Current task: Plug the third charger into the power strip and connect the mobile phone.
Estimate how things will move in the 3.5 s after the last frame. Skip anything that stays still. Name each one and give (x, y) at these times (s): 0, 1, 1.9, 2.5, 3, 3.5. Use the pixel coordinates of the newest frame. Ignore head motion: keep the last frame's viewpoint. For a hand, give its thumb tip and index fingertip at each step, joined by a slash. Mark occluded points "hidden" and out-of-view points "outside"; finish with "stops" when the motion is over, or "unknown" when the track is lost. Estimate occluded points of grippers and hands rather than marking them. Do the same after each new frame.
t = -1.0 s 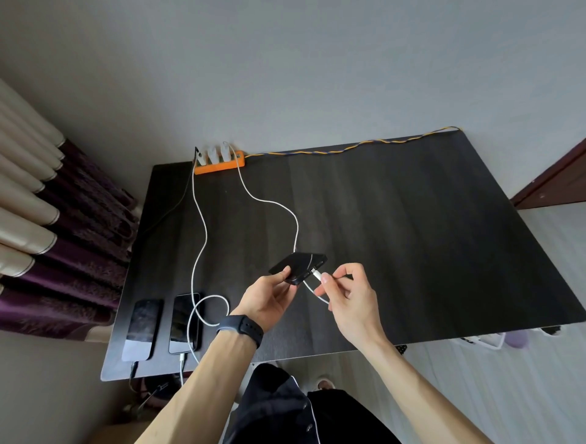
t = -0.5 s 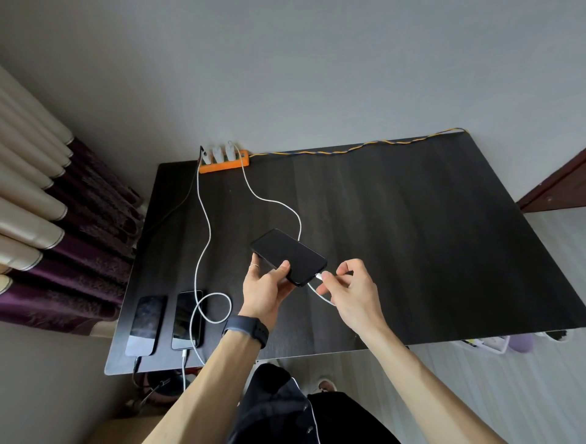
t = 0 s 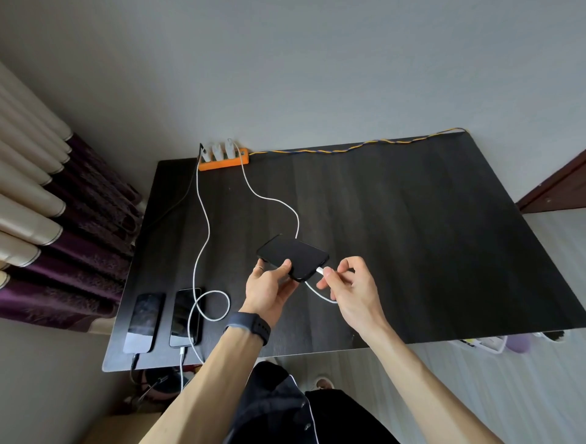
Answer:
black smartphone: (294, 257) (271, 259) (249, 319) (235, 313) (242, 312) (233, 310)
white charging cable: (298, 221) (294, 217) (238, 247) (229, 245) (240, 251) (257, 236)
left hand: (293, 265)/(287, 251) (268, 272)/(249, 250) (201, 342)/(190, 313) (194, 346)/(193, 307) (189, 345)/(194, 306) (188, 347)/(193, 307)
right hand: (327, 269)/(339, 274) (319, 281)/(328, 301) (263, 322)/(265, 322) (253, 305)/(260, 311) (282, 285)/(278, 283) (241, 326)/(251, 307)

